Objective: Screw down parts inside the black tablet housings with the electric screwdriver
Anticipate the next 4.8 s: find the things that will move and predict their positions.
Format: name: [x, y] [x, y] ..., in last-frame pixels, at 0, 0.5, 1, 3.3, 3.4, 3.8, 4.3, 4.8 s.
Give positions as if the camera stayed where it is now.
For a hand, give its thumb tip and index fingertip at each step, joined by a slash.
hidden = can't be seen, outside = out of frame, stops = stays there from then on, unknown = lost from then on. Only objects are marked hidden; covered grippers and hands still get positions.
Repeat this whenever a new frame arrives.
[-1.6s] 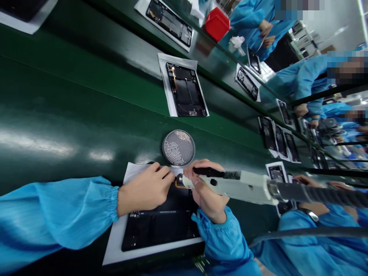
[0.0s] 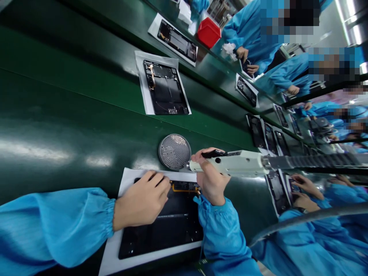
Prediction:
white electric screwdriver: [231, 163] [231, 187] [227, 188] hidden hidden [296, 181] [334, 198] [280, 180]
black tablet housing on white sheet: [166, 88] [166, 88] [166, 88] [115, 37] [113, 31] hidden [142, 248] [156, 219]
left hand: [169, 197]/[169, 186] [168, 195]/[164, 190] [168, 196]/[165, 191] [110, 51]/[99, 46] [107, 34]/[96, 30] outside [153, 182]/[137, 181] [140, 178]/[149, 178]
right hand: [199, 157]/[204, 154] [188, 179]/[190, 171] [182, 179]/[186, 173] unknown

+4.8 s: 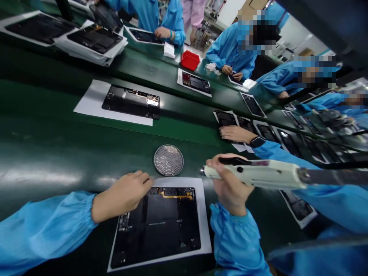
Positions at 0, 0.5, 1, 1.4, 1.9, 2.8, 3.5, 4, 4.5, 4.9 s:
white electric screwdriver: [256, 173] [214, 163] [214, 163] [212, 162] [226, 187] [231, 175] [217, 172] stops
left hand: [141, 187]/[149, 187] [164, 192]/[163, 195] [161, 190]/[160, 194] [160, 191]/[159, 194] [167, 189]/[166, 191] [170, 189]/[168, 191] [167, 187]/[165, 192] [168, 189]/[166, 192] [169, 188]/[165, 194] [169, 188]/[164, 195]
right hand: [217, 163]/[223, 158] [185, 161]/[190, 156] [184, 160]/[187, 156] [184, 160]/[188, 155] [188, 178]/[190, 171] [194, 169]/[202, 158] [176, 195]/[173, 195] [175, 190]/[172, 192] stops

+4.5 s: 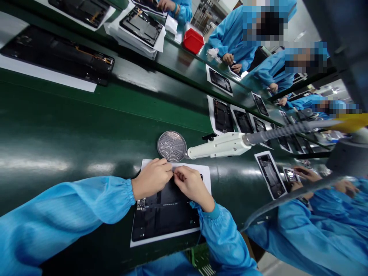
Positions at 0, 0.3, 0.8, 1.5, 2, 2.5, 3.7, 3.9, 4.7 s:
white electric screwdriver: [221, 146] [221, 146] [221, 146] [221, 146] [221, 146] [210, 160] [243, 160] [244, 160] [232, 169]
left hand: [170, 174]/[166, 179] [170, 174]/[166, 179] [169, 175]/[166, 179] [168, 176]/[166, 180] [167, 175]/[165, 180] [168, 175]/[166, 176] [176, 170]/[178, 169] [176, 170]/[178, 169] [170, 177]/[170, 175]
right hand: [176, 174]/[174, 179] [176, 174]/[174, 179] [180, 180]/[178, 183] [180, 112]/[182, 116] [214, 134]/[207, 129] [184, 163]/[182, 154] [213, 157]/[215, 146] [215, 156]/[216, 145] [195, 166]/[200, 156]

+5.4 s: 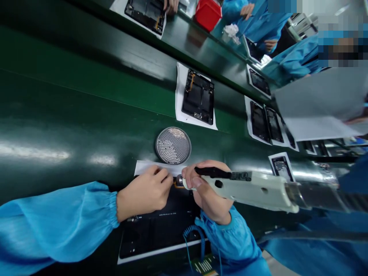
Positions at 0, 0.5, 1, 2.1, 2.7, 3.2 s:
white electric screwdriver: [244, 189] [234, 190] [267, 168] [239, 158] [239, 159] [244, 188]
left hand: [169, 187]/[166, 185] [168, 188]/[167, 184] [166, 193]/[173, 182] [170, 197]/[174, 181] [170, 196]/[173, 181] [169, 195]/[169, 184]
right hand: [194, 177]/[201, 167] [188, 178]/[193, 172] [210, 156]/[222, 147] [198, 150]/[204, 144] [201, 151]/[208, 142] [188, 178]/[191, 168]

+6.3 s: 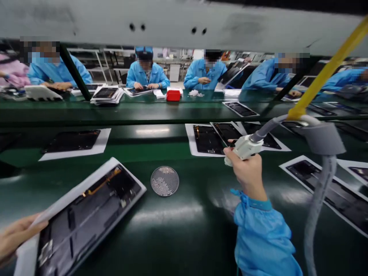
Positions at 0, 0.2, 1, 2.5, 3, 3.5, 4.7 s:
white electric screwdriver: [244, 149] [240, 149] [180, 159] [189, 193] [187, 193] [184, 195] [185, 164]
black tablet housing on white sheet: hidden [134, 267] [162, 255] stops
right hand: [224, 149]/[228, 147] [220, 148]/[222, 146] [164, 165]/[166, 159] [168, 196]/[168, 187] [167, 198]/[167, 188] [164, 198]/[164, 193] [168, 169]/[171, 164]

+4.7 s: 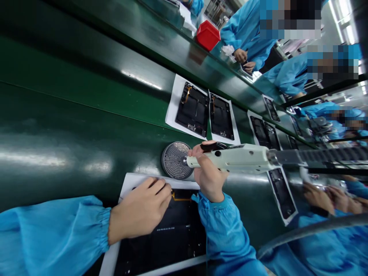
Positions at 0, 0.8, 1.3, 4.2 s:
white electric screwdriver: [235, 158] [242, 209] [234, 205] [278, 150]
right hand: [196, 152]/[203, 146] [189, 195]/[196, 183] [187, 192]/[194, 183] [264, 149]/[258, 142]

